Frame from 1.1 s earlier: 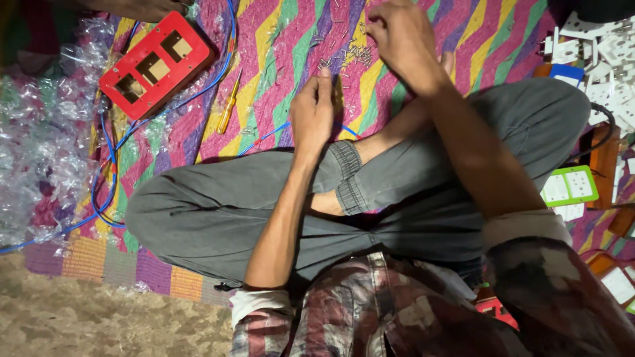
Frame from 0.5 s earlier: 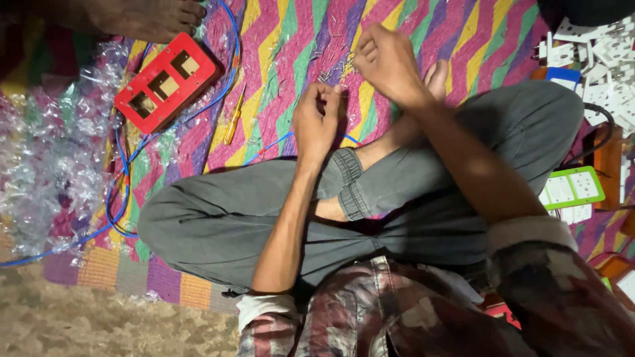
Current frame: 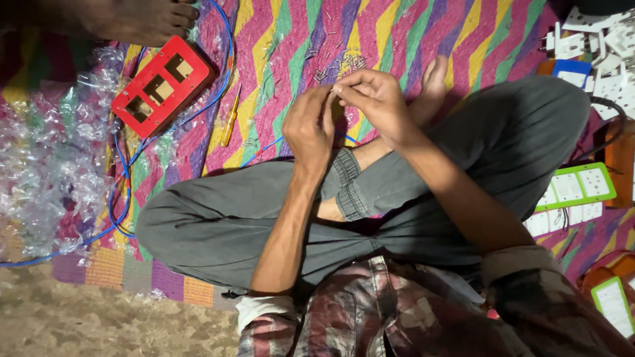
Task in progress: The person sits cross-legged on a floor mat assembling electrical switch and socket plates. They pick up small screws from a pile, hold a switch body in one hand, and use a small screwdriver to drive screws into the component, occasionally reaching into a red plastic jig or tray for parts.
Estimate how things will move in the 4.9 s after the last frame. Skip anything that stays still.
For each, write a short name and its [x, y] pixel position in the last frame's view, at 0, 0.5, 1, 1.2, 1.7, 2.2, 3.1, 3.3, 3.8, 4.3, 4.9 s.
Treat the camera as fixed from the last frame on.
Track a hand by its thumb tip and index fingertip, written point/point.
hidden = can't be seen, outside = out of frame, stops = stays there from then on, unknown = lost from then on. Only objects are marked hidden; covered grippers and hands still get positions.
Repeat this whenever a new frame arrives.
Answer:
right hand: [341, 89]/[337, 87] [345, 89]/[336, 76] [345, 89]/[343, 73] [346, 87]/[343, 73] [343, 86]/[342, 71] [340, 89]/[333, 75] [341, 92]/[331, 79] [340, 93]/[331, 79] [339, 93]/[330, 78] [337, 93]/[329, 79] [336, 91]/[327, 84]

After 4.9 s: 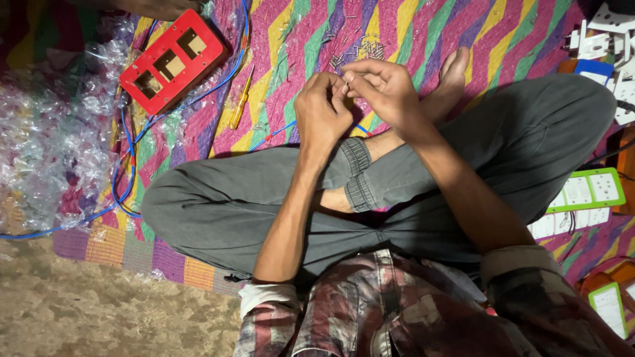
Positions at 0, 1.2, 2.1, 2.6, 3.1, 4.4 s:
left hand: [339, 88]/[337, 85] [306, 81]/[296, 79] [321, 82]/[316, 79] [336, 80]/[316, 75] [335, 78]/[315, 77] [370, 86]/[364, 71]
right hand: [352, 78]/[342, 71] [360, 71]/[355, 64] [331, 74]/[327, 78] [374, 2]/[373, 2] [364, 69]/[346, 43] [379, 74]/[374, 64]

